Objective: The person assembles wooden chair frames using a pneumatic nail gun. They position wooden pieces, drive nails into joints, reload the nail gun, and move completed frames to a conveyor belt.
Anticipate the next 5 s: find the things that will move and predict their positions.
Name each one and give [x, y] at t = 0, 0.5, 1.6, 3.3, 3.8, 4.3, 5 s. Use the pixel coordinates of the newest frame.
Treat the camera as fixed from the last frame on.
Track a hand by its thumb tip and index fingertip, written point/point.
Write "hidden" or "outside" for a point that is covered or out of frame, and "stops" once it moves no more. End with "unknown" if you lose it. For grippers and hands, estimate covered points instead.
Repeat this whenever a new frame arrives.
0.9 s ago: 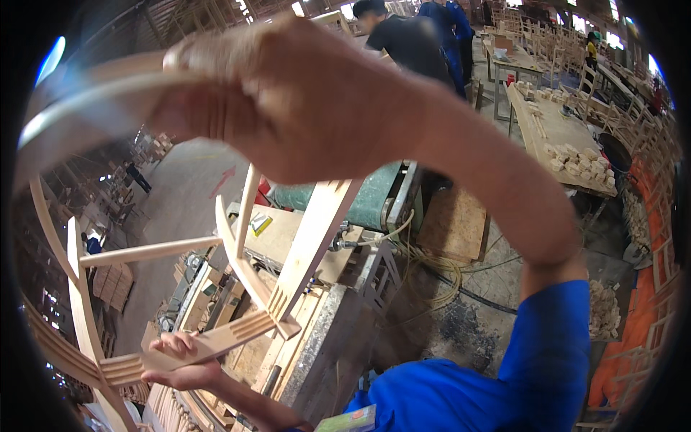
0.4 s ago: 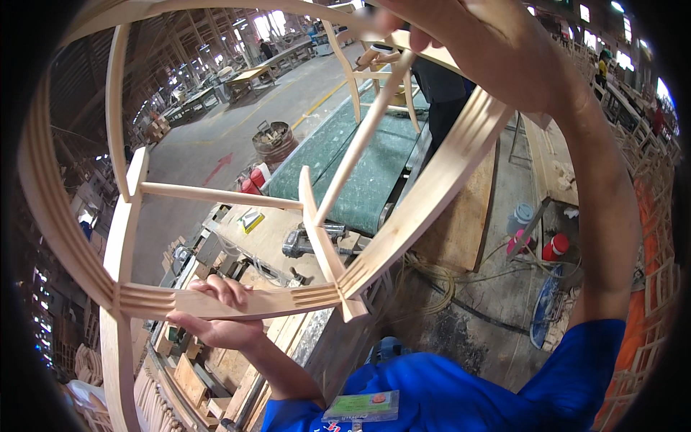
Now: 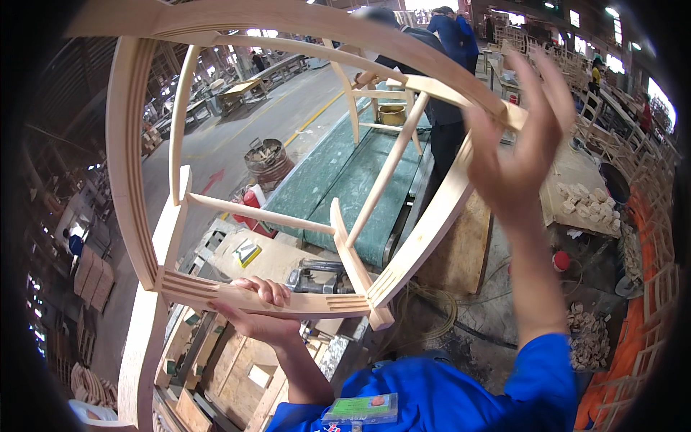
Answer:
light wooden chair frame: [259, 200] [307, 162] [333, 112] [311, 142] stops
left hand: [211, 306]/[248, 286] [259, 225]/[293, 221] [338, 227]/[340, 231] outside outside outside [243, 424]/outside
right hand: [477, 95]/[516, 55] [426, 175]/[425, 185] [379, 129]/[380, 131] [350, 309]/[354, 310] [303, 291]/[303, 270] [314, 296]/[312, 272] [314, 298]/[309, 273]

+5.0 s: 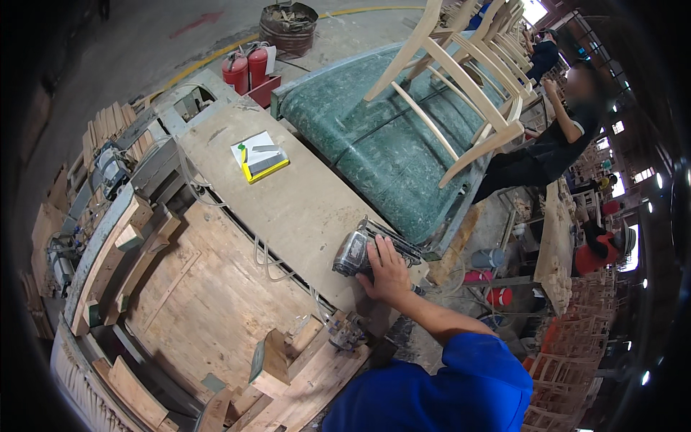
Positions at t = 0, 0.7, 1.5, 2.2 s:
left hand: [227, 426]/[238, 431] outside outside outside
right hand: [362, 276]/[371, 243] [359, 270]/[372, 239] [353, 252]/[353, 231] outside

